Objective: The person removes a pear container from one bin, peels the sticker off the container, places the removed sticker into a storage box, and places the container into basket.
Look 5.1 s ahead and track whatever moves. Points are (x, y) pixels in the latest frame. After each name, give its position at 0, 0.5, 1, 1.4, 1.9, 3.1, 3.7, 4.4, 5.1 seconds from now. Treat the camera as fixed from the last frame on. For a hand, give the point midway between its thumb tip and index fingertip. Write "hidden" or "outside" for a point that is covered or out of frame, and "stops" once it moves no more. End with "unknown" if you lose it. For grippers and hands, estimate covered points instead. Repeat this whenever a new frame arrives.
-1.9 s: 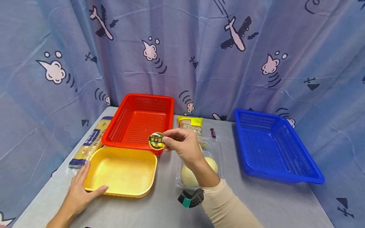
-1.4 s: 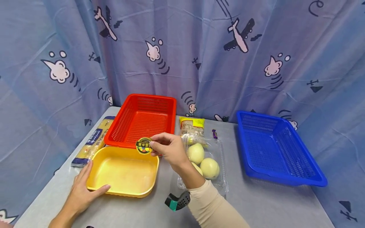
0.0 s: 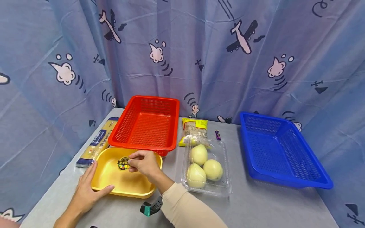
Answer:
round black and yellow sticker: (124, 163) (121, 169) (123, 173) (125, 175) stops
right hand: (134, 161) (132, 166) (135, 170) (138, 171) (141, 170) (143, 155) (154, 148) (176, 140) (198, 140)

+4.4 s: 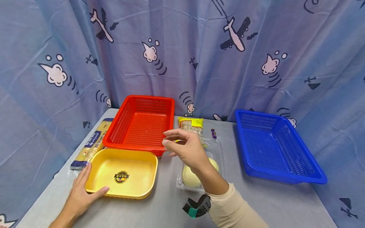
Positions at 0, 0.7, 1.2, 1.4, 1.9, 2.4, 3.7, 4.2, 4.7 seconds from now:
right hand: (170, 139) (192, 139) (205, 140) (211, 140) (222, 139) (227, 140) (222, 151) stops

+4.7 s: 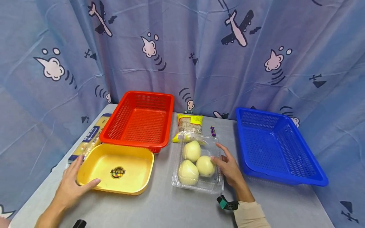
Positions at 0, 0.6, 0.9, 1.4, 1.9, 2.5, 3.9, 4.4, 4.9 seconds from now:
left hand: (97, 165) (102, 155) (107, 151) (118, 146) (133, 142) (155, 140) (196, 146) (196, 148) (196, 150)

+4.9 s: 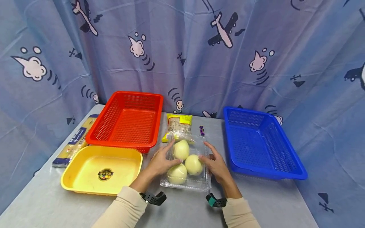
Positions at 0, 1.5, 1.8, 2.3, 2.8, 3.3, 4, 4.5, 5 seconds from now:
clear plastic container of pears: (186, 161) (186, 152) (183, 147) (174, 137) (160, 127) (150, 121) (136, 116) (132, 116) (130, 120)
left hand: (184, 149) (184, 142) (180, 137) (170, 127) (157, 118) (146, 113) (133, 108) (128, 110) (126, 115)
right hand: (208, 148) (205, 144) (203, 140) (194, 130) (180, 120) (169, 115) (154, 111) (148, 113) (144, 117)

